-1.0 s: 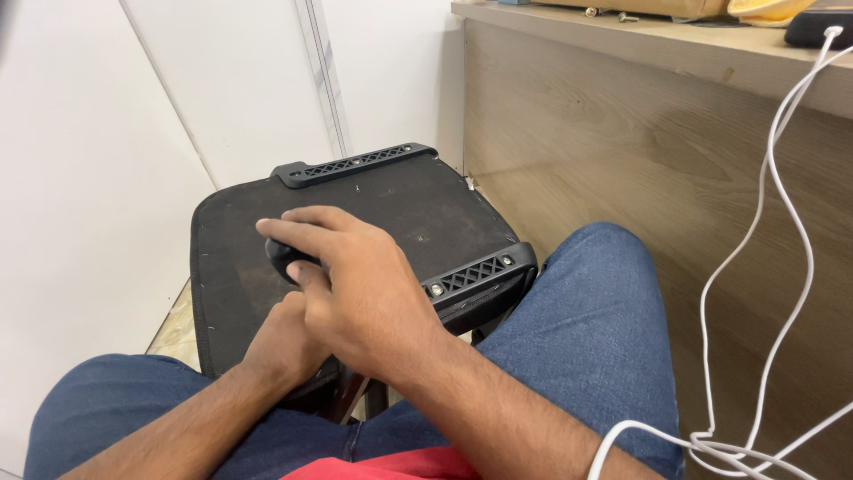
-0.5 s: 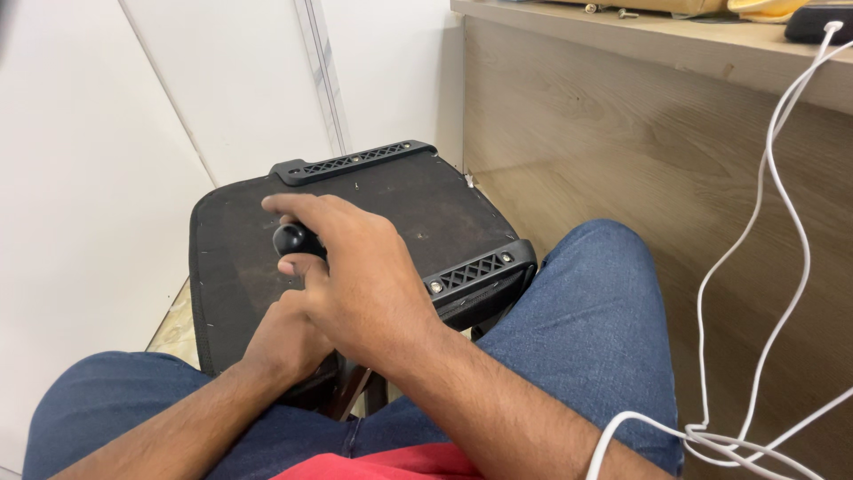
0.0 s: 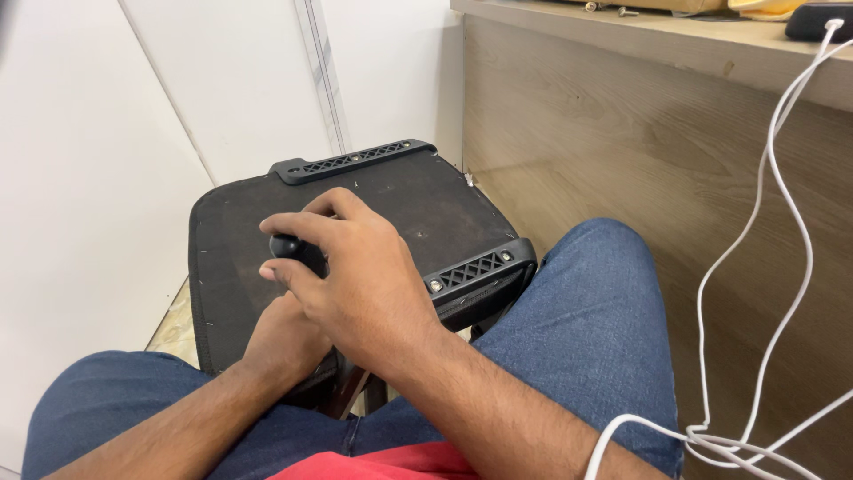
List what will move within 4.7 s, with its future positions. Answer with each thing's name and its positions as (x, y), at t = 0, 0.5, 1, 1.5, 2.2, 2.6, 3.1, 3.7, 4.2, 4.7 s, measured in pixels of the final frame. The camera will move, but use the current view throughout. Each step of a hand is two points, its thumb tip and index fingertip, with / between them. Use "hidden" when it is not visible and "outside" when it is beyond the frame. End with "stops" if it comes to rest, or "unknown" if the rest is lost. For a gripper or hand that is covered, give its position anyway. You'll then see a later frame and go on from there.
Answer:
left hand: (324, 319)/(324, 316) (337, 316)/(335, 308) (325, 319)/(317, 328) (326, 320)/(320, 326) (335, 321)/(331, 317) (326, 317)/(323, 315) (334, 319)/(333, 314) (331, 317)/(323, 322) (335, 320)/(337, 309) (341, 316)/(345, 287)
right hand: (263, 272)/(265, 234) (308, 282)/(272, 218) (303, 273)/(268, 214) (281, 272)/(276, 242) (309, 280)/(273, 205) (295, 269)/(279, 241) (283, 278)/(277, 242) (287, 267)/(278, 236) (292, 263)/(288, 222) (285, 256)/(259, 229)

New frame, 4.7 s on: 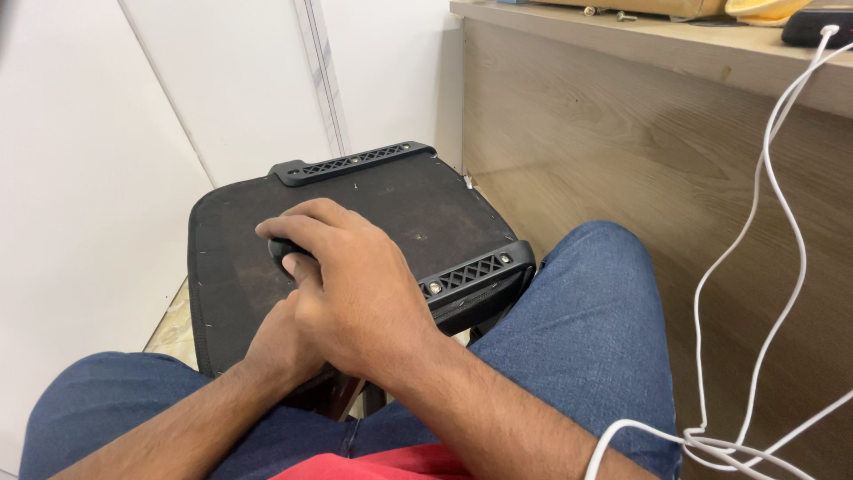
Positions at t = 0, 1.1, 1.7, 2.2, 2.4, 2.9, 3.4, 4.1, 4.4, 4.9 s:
left hand: (340, 316)/(344, 287) (337, 319)/(335, 313) (343, 317)/(348, 295) (345, 317)/(350, 289) (345, 315)/(351, 289) (353, 319)/(353, 288) (346, 314)/(356, 290) (349, 316)/(358, 290) (346, 319)/(349, 300) (351, 319)/(349, 277)
right hand: (284, 256)/(257, 229) (280, 267)/(268, 232) (265, 285)/(274, 248) (272, 282)/(262, 246) (262, 290)/(265, 256) (282, 278)/(257, 240) (260, 282)/(255, 240) (257, 297)/(264, 256) (268, 281)/(268, 229) (292, 279)/(265, 241)

